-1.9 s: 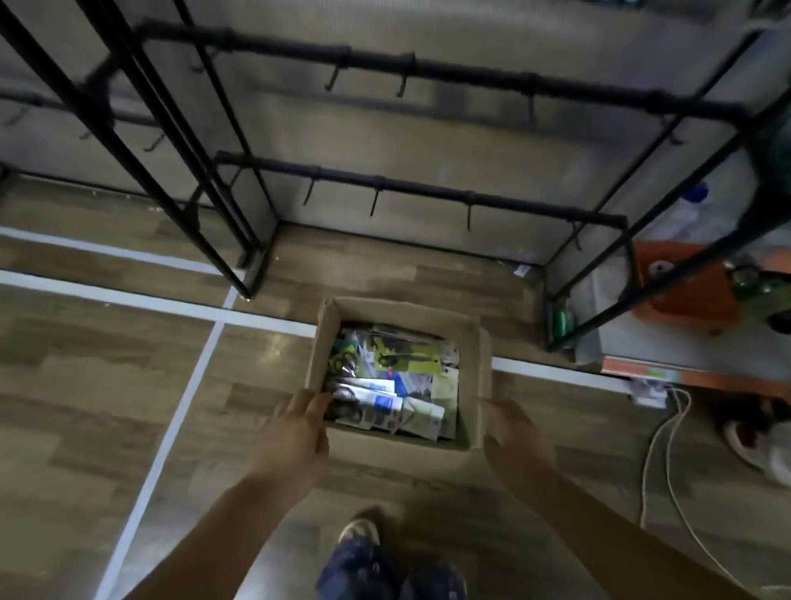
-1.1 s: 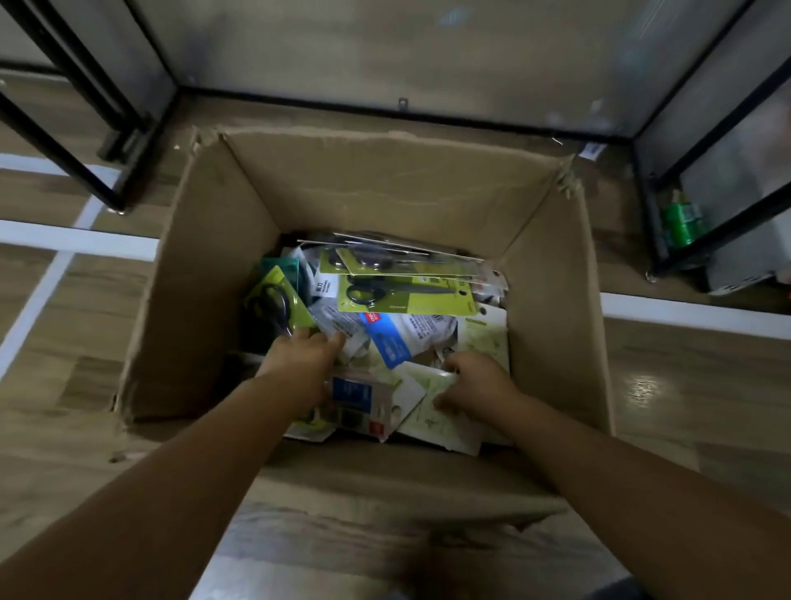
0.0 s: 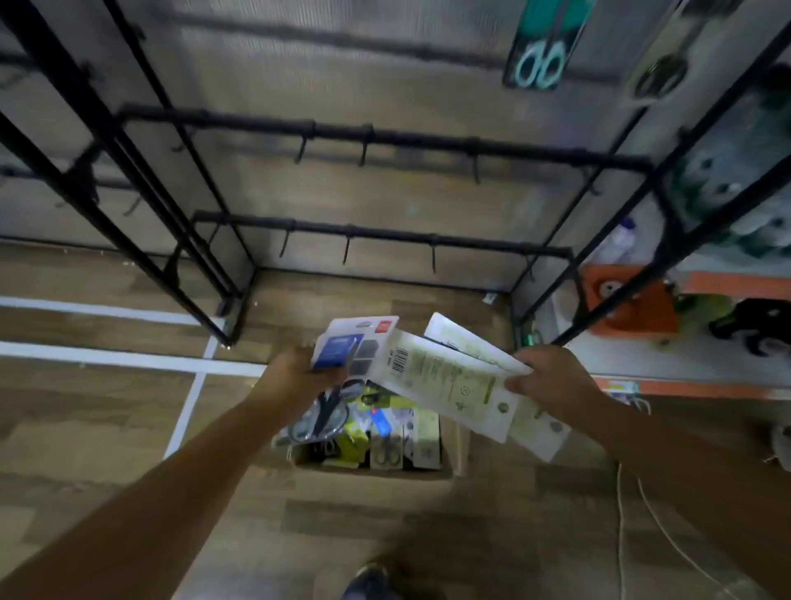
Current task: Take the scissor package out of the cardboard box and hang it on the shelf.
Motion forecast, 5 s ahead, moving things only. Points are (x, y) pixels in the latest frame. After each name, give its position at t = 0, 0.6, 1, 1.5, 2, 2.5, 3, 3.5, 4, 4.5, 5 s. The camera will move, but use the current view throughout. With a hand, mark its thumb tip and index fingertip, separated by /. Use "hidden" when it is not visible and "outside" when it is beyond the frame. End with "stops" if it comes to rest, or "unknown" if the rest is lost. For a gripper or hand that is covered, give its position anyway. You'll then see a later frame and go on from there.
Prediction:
green-carded scissors pack: (513, 386) hidden hidden outside outside outside outside outside outside outside outside
green-carded scissors pack: (445, 384) hidden hidden hidden hidden hidden hidden hidden outside outside outside
white-and-blue pack of black scissors: (336, 377) (406, 27) (614, 4) outside hidden (569, 103) (591, 98) (601, 186) (343, 156) outside outside
white-and-blue pack of blue scissors: hidden (548, 265) outside outside hidden (759, 208) outside outside (475, 148) outside outside
white-and-blue pack of blue scissors: hidden (580, 309) outside outside hidden outside outside hidden hidden hidden hidden
left hand: (355, 373)/(342, 373) outside unknown

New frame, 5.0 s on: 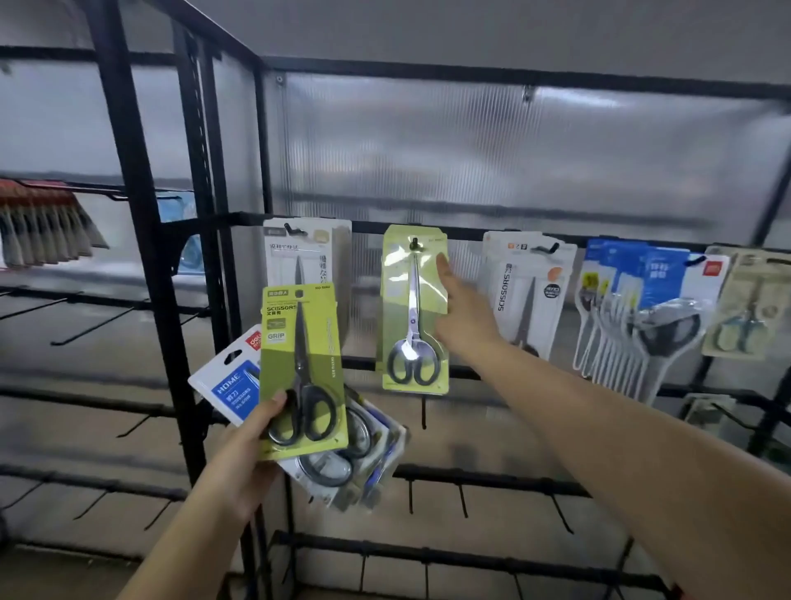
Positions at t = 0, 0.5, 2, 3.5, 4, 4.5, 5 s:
green-carded scissors pack: (302, 371) (342, 409) (333, 471) (326, 394) stops
white-and-blue pack of black scissors: (315, 461) (370, 508) (250, 507) (213, 489) (272, 482) (363, 497) (522, 565)
white-and-blue pack of blue scissors: (374, 463) hidden hidden hidden hidden (323, 484) (396, 533)
left hand: (289, 392)/(302, 386) (341, 438)/(355, 431) (241, 498)/(240, 494) (216, 475)/(218, 465) (252, 498)/(288, 469) (331, 495)/(353, 501) (393, 529)/(404, 530)
right hand: (441, 317)/(440, 248) (377, 424)/(381, 414) (339, 499)/(344, 441) (267, 467)/(293, 444) (316, 496)/(320, 468) (391, 515)/(390, 496) (553, 586)/(554, 564)

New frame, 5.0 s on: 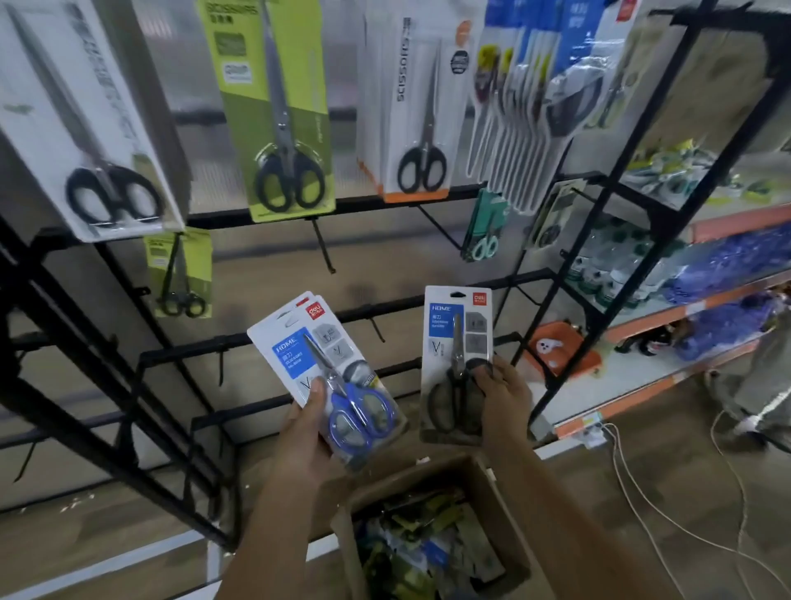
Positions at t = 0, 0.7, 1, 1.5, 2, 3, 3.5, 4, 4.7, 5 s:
white-and-blue pack of black scissors: (456, 364) (679, 347) (674, 350) (573, 379) (394, 331) (325, 304) (250, 260) stops
white-and-blue pack of blue scissors: (329, 381) (482, 361) (476, 373) (389, 448) (278, 429) (245, 402) (258, 404) (299, 373) (341, 331) (326, 290)
white-and-blue pack of blue scissors: hidden hidden hidden hidden hidden (179, 341) (190, 346) (221, 390) (224, 378) (232, 373)
left hand: (325, 379)/(335, 375) (471, 362)/(470, 365) (459, 377)/(463, 376) (382, 439)/(358, 444) (262, 436)/(267, 420) (241, 398)/(255, 387) (252, 396)/(271, 387) (272, 433)/(272, 392) (245, 420)/(242, 382) (254, 413)/(242, 381)
right hand: (476, 369)/(475, 352) (640, 361)/(642, 350) (630, 366)/(628, 352) (495, 393)/(494, 380) (377, 340)/(380, 316) (357, 294)/(348, 278) (273, 395)/(277, 383) (322, 378)/(319, 367) (359, 345)/(368, 311) (343, 312)/(349, 266)

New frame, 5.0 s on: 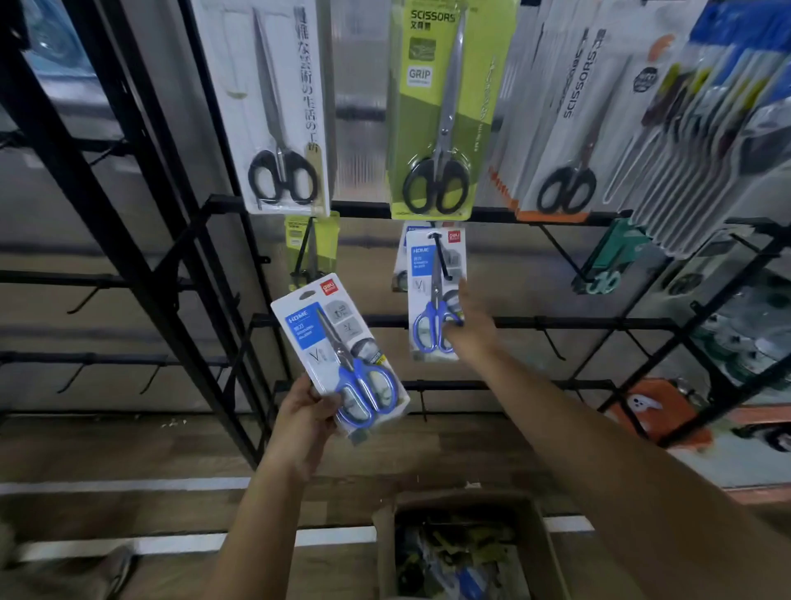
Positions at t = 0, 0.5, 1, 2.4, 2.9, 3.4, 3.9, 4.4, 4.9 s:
white-and-blue pack of blue scissors: (436, 294) (425, 257) (425, 257) (425, 257) hidden hidden hidden hidden hidden
white-and-blue pack of blue scissors: (340, 355) (364, 357) (451, 335) (443, 266) stops
yellow-green scissors pack with black handles: hidden hidden hidden hidden hidden (453, 593) (432, 599) (437, 595) (449, 597)
left hand: (351, 397)/(344, 364) (367, 403)/(359, 366) (407, 376)/(411, 343) (458, 469)/(455, 432) outside outside (409, 563)/(406, 550) (405, 567)/(404, 551) (429, 583)/(425, 556)
right hand: (446, 320)/(461, 276) (386, 402)/(399, 334) (465, 375)/(481, 320) (494, 476)/(488, 447) outside/(628, 579) outside (470, 542)/(464, 514) (460, 520)/(453, 505) (478, 539)/(470, 529)

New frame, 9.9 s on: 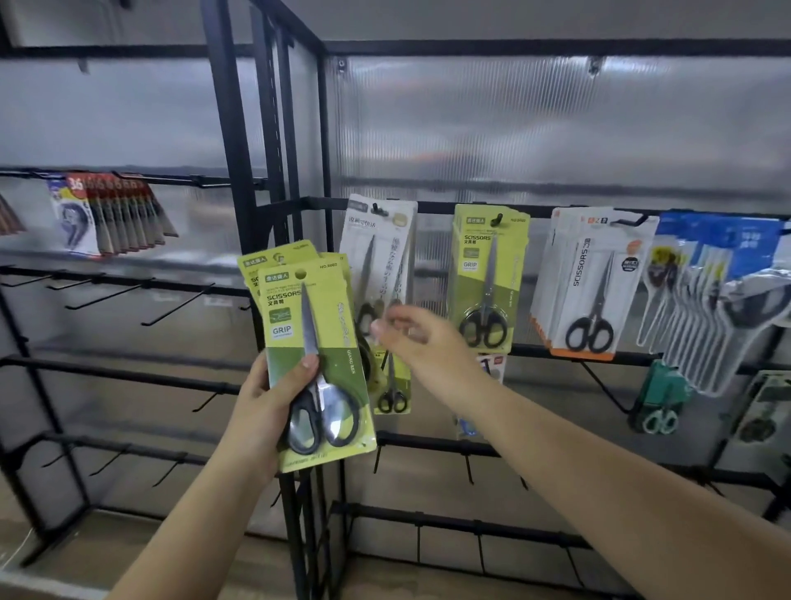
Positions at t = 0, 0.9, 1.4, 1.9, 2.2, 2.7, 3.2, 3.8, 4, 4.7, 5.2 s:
green-carded scissors pack: (315, 365) (459, 501) (391, 467) (358, 430) (359, 429) (364, 383) stops
green-carded scissors pack: (260, 266) (393, 461) (318, 479) (287, 481) (285, 476) (334, 471) (387, 486) (384, 454) (382, 457) (379, 434) (364, 377)
green-carded scissors pack: hidden hidden (348, 444) (312, 437) (309, 430) (355, 422) (330, 481) (308, 489) (308, 488) (306, 477) (328, 482)
left hand: (323, 356)/(314, 340) (419, 495)/(427, 485) (332, 519)/(334, 500) (300, 514)/(302, 496) (297, 509)/(299, 492) (335, 501)/(337, 492) (349, 535)/(354, 507) (315, 532)/(318, 504) (315, 531)/(319, 502) (311, 520)/(316, 488) (324, 528)/(331, 499)
right hand: (370, 323)/(380, 302) (470, 509)/(466, 485) (421, 488)/(416, 469) (401, 457)/(404, 412) (406, 452)/(402, 411) (363, 485)/(366, 476) (407, 528)/(414, 507) (405, 489)/(406, 440) (406, 494)/(405, 446) (382, 464)/(405, 412) (354, 516)/(362, 444)

